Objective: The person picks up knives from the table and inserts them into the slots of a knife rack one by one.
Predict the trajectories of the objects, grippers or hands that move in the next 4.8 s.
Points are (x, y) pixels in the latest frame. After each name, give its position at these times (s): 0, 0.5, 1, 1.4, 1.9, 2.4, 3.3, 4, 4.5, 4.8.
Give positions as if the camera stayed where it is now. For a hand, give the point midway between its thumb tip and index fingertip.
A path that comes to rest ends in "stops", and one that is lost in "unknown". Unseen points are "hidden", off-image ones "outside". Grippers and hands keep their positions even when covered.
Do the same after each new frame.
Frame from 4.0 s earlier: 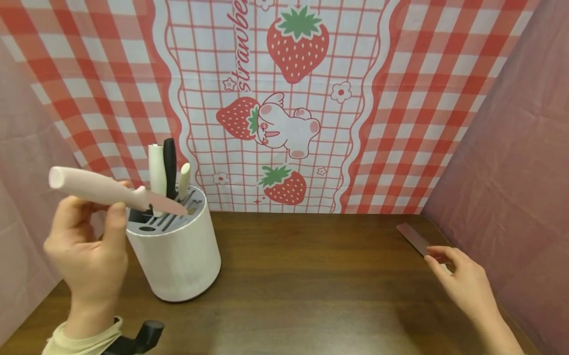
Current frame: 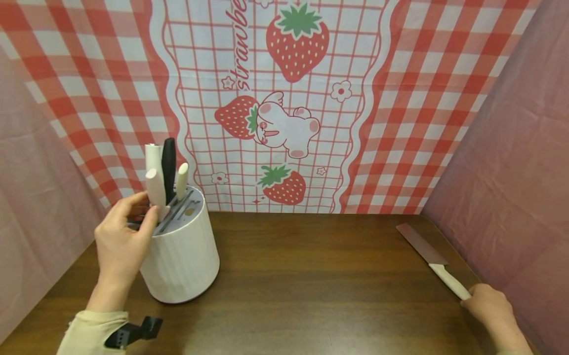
pale pink knife: (157, 192) (168, 188) stops
cream-handled cleaver: hidden hidden (432, 254) (433, 251) (436, 249) (437, 247) (429, 239) (408, 233) (381, 235) (369, 238)
left hand: (160, 200) (155, 199) (156, 202) (160, 206) (166, 211) (178, 215) (195, 218) (218, 223) (240, 227) (242, 228)

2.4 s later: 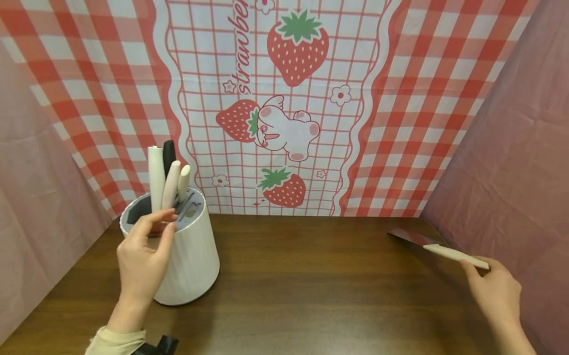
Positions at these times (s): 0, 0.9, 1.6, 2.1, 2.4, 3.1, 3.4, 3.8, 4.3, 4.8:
cream-handled cleaver: (435, 248) (424, 237) (402, 232) (377, 234) (366, 237) (348, 249) (336, 256) (320, 262) (308, 267) (302, 268)
left hand: (180, 216) (197, 219) (220, 224) (240, 228) (242, 230) (270, 246) (281, 255) (300, 268) (310, 277) (305, 275)
right hand: (473, 258) (456, 232) (431, 213) (404, 204) (390, 207) (363, 219) (350, 225) (332, 236) (316, 249) (311, 254)

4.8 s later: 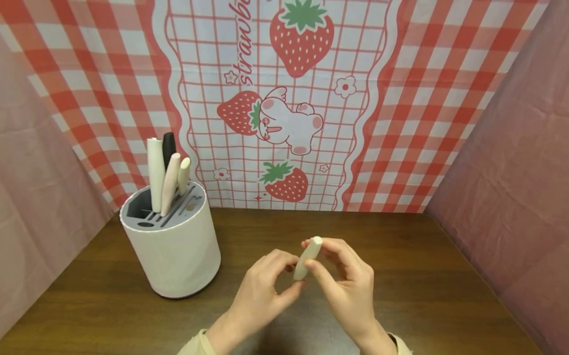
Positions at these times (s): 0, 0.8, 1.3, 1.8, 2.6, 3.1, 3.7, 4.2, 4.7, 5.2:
cream-handled cleaver: (303, 265) (290, 265) (292, 264) (295, 266) (294, 271) (268, 255) (209, 231) (179, 216) (155, 203) (136, 196)
left hand: (307, 272) (299, 267) (300, 267) (305, 271) (302, 279) (278, 264) (223, 233) (192, 215) (168, 201) (152, 195)
right hand: (313, 251) (306, 259) (307, 258) (304, 258) (303, 261) (316, 238) (302, 231) (275, 237) (246, 245) (218, 257)

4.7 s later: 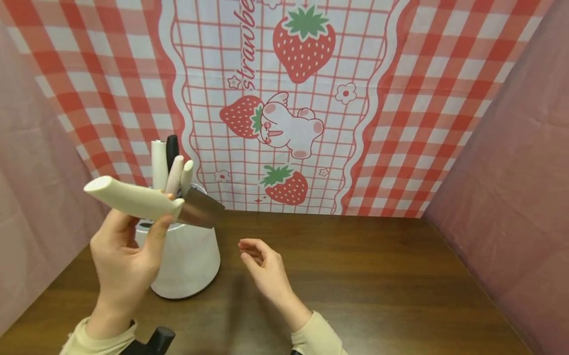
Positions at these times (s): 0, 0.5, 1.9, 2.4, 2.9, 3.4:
cream-handled cleaver: (160, 204) (143, 197) (155, 195) (161, 191) (166, 192) (174, 184)
left hand: (173, 202) (157, 196) (162, 195) (173, 197) (177, 202) (179, 200)
right hand: (247, 247) (219, 258) (212, 255) stops

